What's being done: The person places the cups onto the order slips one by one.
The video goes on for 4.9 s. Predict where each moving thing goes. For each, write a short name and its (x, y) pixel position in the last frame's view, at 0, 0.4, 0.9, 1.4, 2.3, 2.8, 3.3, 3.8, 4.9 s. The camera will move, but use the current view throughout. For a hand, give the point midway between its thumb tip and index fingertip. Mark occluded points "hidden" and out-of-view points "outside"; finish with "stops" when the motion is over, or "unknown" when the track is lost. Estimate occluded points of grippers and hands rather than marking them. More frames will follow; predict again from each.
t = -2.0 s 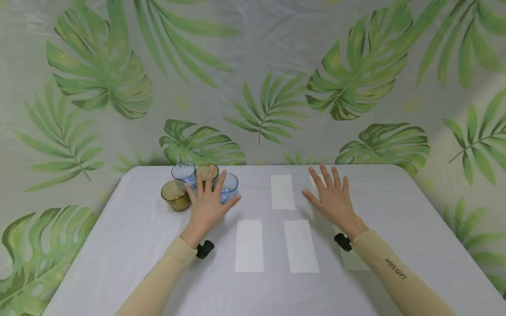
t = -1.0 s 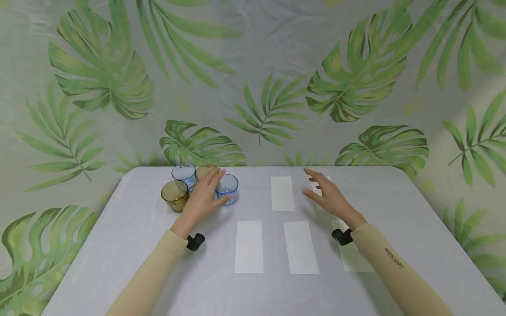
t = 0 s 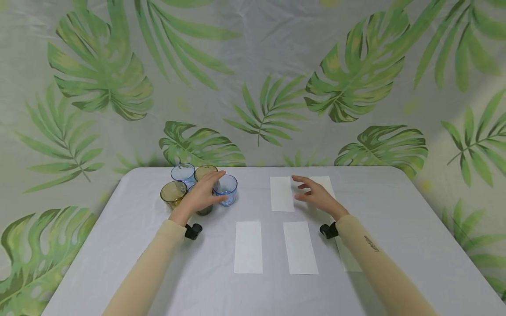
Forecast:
blue glass cup: (226, 190) (226, 190) (226, 190) (226, 188) (248, 184) (260, 185) (271, 184) (277, 186) (285, 187)
left hand: (230, 184) (231, 185) (230, 185) (232, 183) (253, 179) (265, 179) (276, 179) (282, 180) (289, 180)

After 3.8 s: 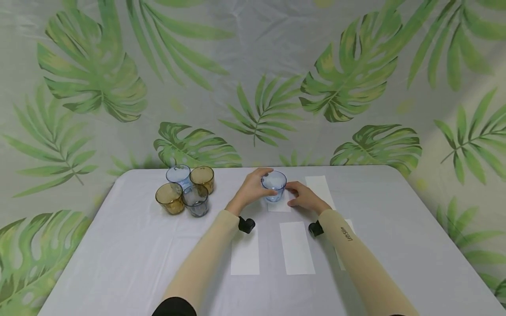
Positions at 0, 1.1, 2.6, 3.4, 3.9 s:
left hand: (278, 180) (285, 181) (247, 182) (212, 186) (200, 189)
right hand: (289, 193) (290, 195) (291, 193) (300, 187) (315, 183)

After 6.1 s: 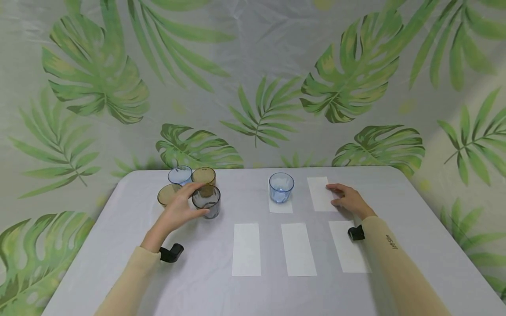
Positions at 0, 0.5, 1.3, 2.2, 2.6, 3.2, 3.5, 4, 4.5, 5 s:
gray glass cup: (207, 202) (221, 202) (261, 203) (301, 200) (313, 197) (321, 195) (322, 194) (323, 193) (329, 190) (329, 189)
left hand: (211, 196) (225, 196) (265, 198) (305, 193) (317, 190) (325, 188) (326, 188) (327, 186) (332, 182) (331, 181)

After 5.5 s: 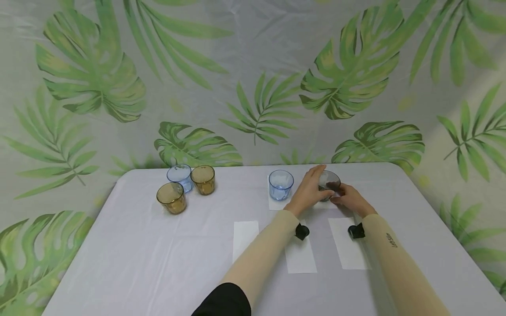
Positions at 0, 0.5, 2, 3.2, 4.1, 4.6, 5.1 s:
amber glass cup: (203, 180) (203, 180) (203, 180) (203, 180) (205, 182) (210, 184) (218, 187)
right hand: (332, 191) (331, 191) (339, 195) (350, 212) (356, 224) (355, 232) (354, 235)

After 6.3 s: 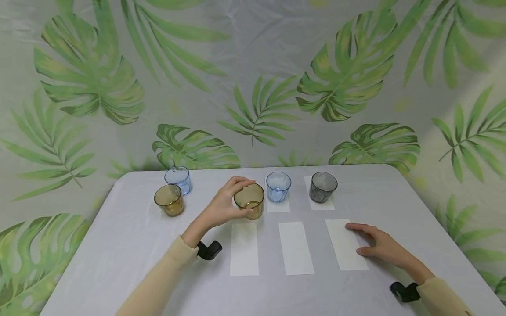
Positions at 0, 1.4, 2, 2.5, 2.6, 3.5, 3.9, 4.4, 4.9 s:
amber glass cup: (249, 201) (305, 219) (331, 231) (345, 234) (347, 234) (355, 236) stops
left hand: (257, 195) (312, 214) (337, 226) (351, 229) (353, 229) (362, 231) (358, 227) (335, 220) (308, 214)

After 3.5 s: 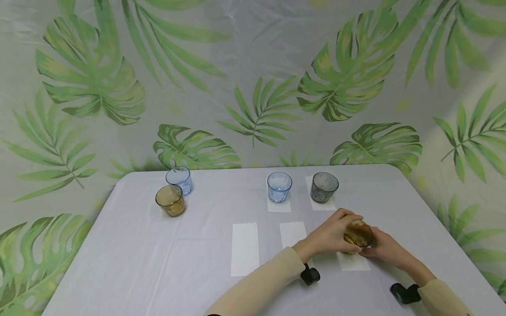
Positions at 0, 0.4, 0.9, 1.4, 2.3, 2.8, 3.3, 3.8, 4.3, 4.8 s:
left hand: (364, 231) (359, 227) (336, 220) (309, 214) (226, 191) (182, 188) (170, 193) stops
right hand: (358, 237) (358, 238) (355, 238) (358, 238) (366, 217) (366, 209) (354, 209) (337, 211) (322, 219) (312, 225)

